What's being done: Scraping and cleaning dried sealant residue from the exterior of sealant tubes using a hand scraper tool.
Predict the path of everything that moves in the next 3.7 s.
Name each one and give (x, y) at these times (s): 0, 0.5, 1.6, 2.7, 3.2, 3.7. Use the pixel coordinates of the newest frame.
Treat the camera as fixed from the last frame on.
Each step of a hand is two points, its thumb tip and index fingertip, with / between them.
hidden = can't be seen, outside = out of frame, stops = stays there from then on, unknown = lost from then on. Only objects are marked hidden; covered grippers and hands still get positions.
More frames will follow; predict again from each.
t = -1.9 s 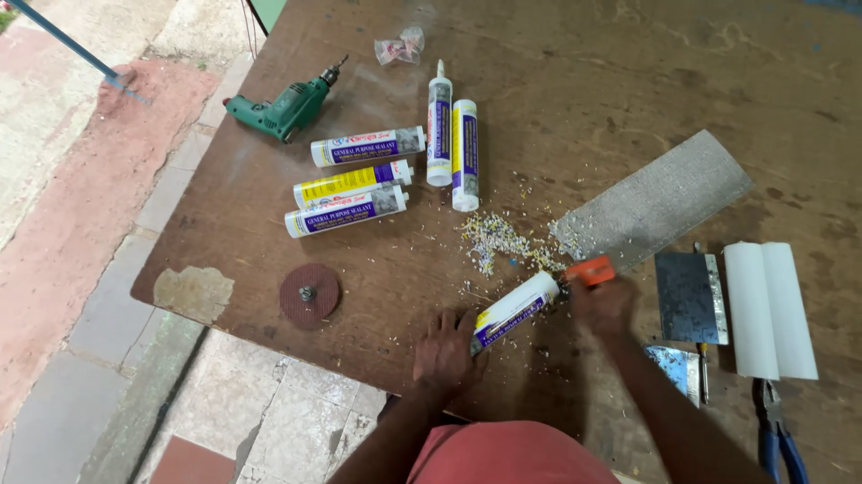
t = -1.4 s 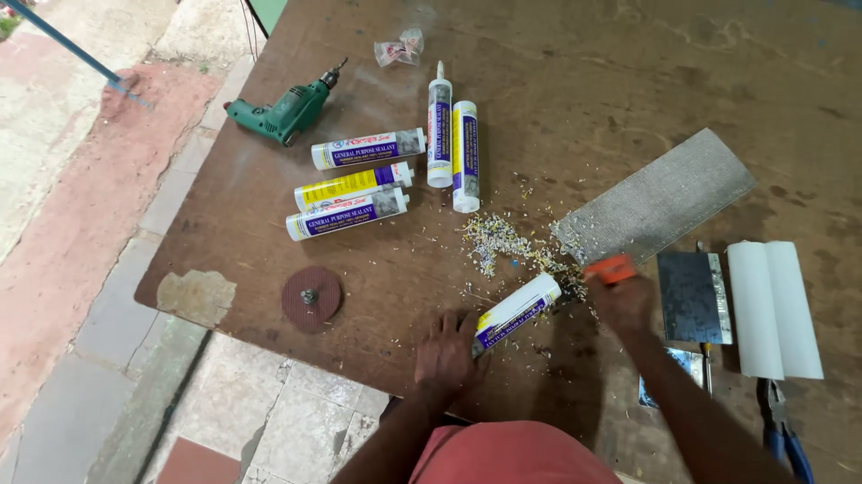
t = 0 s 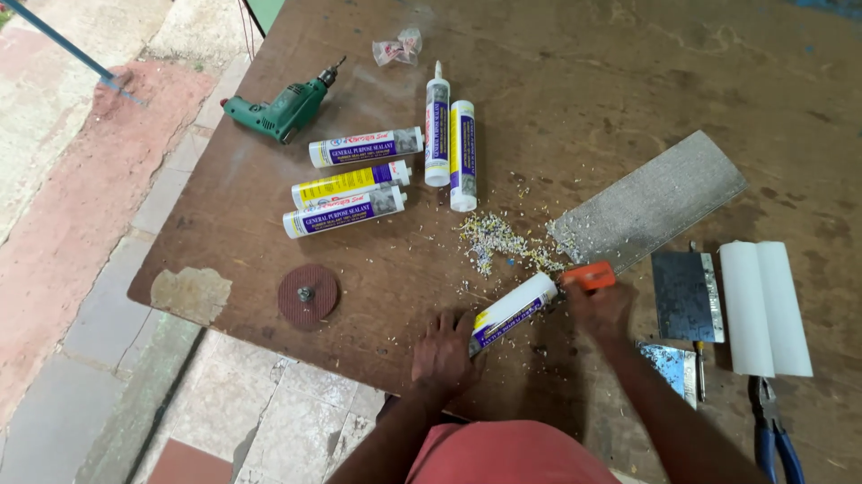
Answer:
orange hand scraper: (587, 277) (565, 288) (609, 272) (540, 309) (528, 307) (547, 299)
right hand: (565, 287)/(568, 293) (541, 295)/(543, 292) (579, 280)/(580, 282) (526, 307)/(528, 309) (515, 311)/(518, 307) (525, 304)/(525, 301)

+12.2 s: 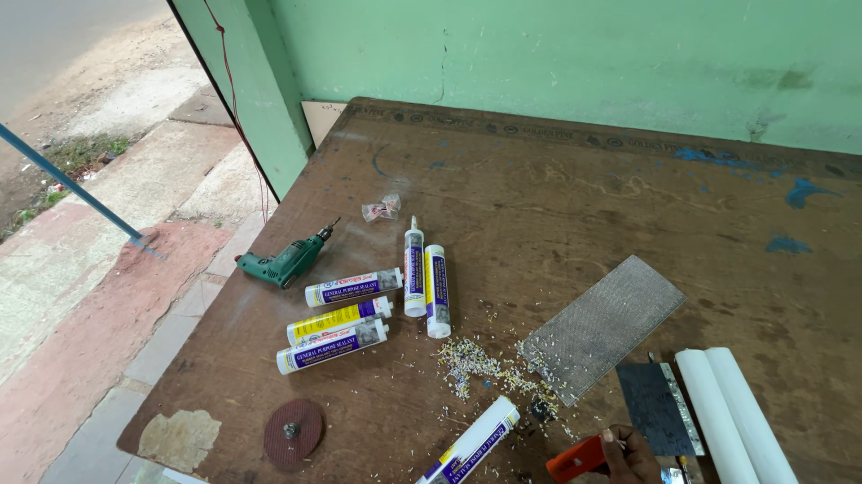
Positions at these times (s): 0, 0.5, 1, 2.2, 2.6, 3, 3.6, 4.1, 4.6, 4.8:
partly scraped white sealant tube: (469, 445) (469, 445) (481, 436) (493, 445) stops
orange hand scraper: (576, 460) (582, 463) (562, 467) (559, 422) (506, 447) (565, 399) (549, 418) (552, 425) (505, 443) (529, 429)
right hand: (610, 433)/(606, 433) (602, 439)/(599, 432) (558, 439)/(560, 427) (537, 435)/(533, 434) (489, 462)/(490, 453) (533, 413)/(533, 410) (528, 427)/(529, 417) (531, 444)/(540, 408) (487, 455)/(488, 447) (510, 430)/(515, 427)

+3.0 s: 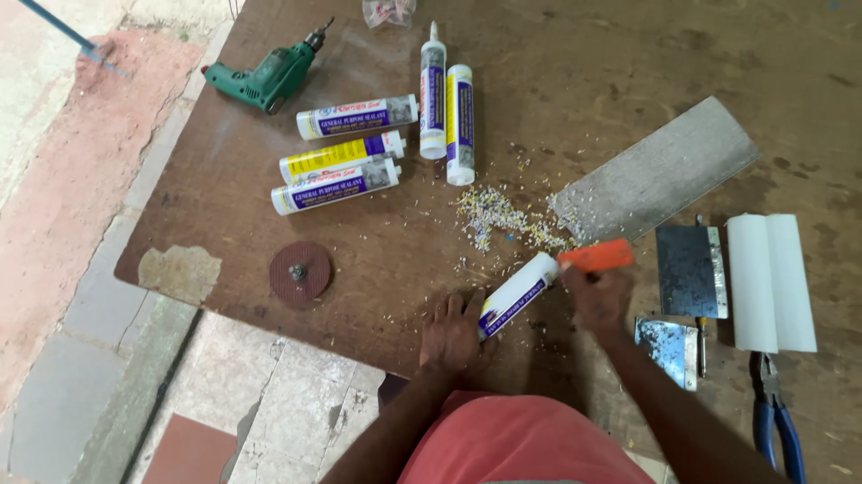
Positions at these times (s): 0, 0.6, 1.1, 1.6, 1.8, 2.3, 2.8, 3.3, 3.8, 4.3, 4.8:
orange hand scraper: (597, 257) (576, 274) (583, 283) (527, 295) (552, 284) (564, 258) (543, 288) (565, 254) (567, 251) (581, 247) (583, 243)
right hand: (559, 269)/(558, 266) (552, 282)/(553, 272) (557, 299)/(571, 265) (506, 306)/(508, 298) (533, 283)/(537, 280) (543, 268)/(542, 265) (525, 290)/(525, 285) (544, 265)/(542, 265) (539, 264)/(543, 259) (556, 255)/(556, 249) (553, 253)/(552, 250)

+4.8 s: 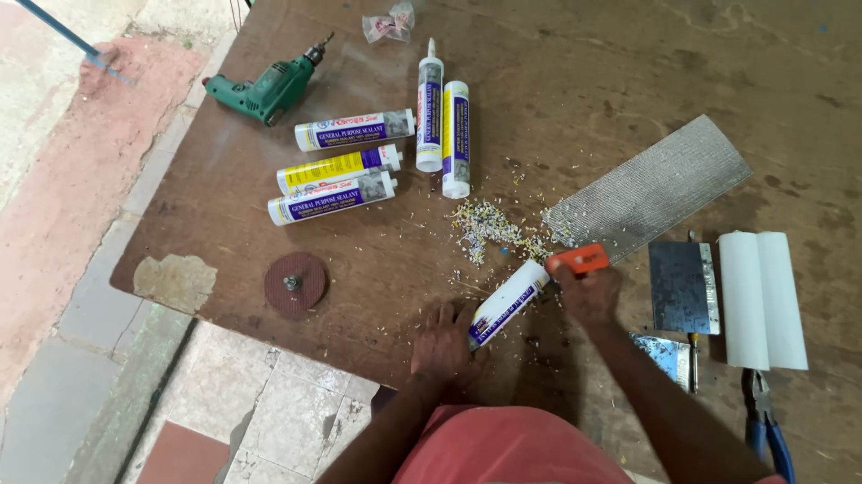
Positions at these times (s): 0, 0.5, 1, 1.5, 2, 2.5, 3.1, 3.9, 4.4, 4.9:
orange hand scraper: (578, 261) (590, 257) (585, 271) (532, 312) (538, 305) (548, 297) (594, 267) (574, 261) (561, 279) (541, 291)
right hand: (548, 271)/(547, 267) (560, 265)/(564, 268) (556, 274)/(556, 268) (514, 311)/(511, 306) (520, 305)/(521, 302) (528, 298)/(527, 294) (565, 273)/(568, 273) (550, 275)/(552, 273) (551, 275)/(553, 274) (552, 313)/(550, 304)

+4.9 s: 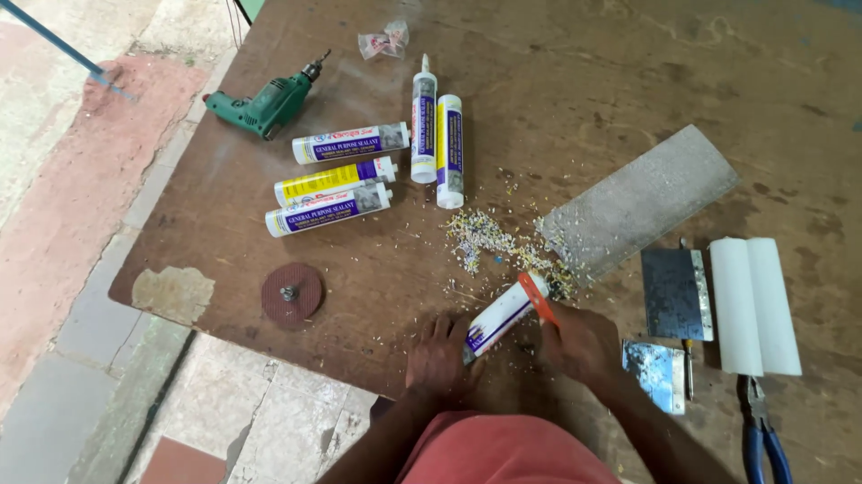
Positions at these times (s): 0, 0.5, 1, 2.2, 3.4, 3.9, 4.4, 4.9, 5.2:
partly scraped white sealant tube: (502, 316) (496, 292) (480, 310) (297, 315) (411, 306) (502, 321) (509, 320) (503, 314) (503, 312)
orange hand scraper: (537, 298) (578, 296) (614, 328) (506, 223) (579, 269) (566, 293) (513, 341) (530, 328) (597, 273)
left hand: (482, 362)/(468, 320) (484, 348)/(459, 311) (456, 347)/(434, 317) (329, 358)/(310, 356) (416, 350)/(391, 333) (474, 361)/(464, 319) stops
right hand: (549, 320)/(547, 311) (568, 320)/(570, 316) (597, 345)/(590, 345) (504, 250)/(497, 245) (564, 278)/(572, 256) (545, 310)/(541, 298) (494, 339)/(495, 326) (508, 328)/(508, 320) (575, 278)/(576, 280)

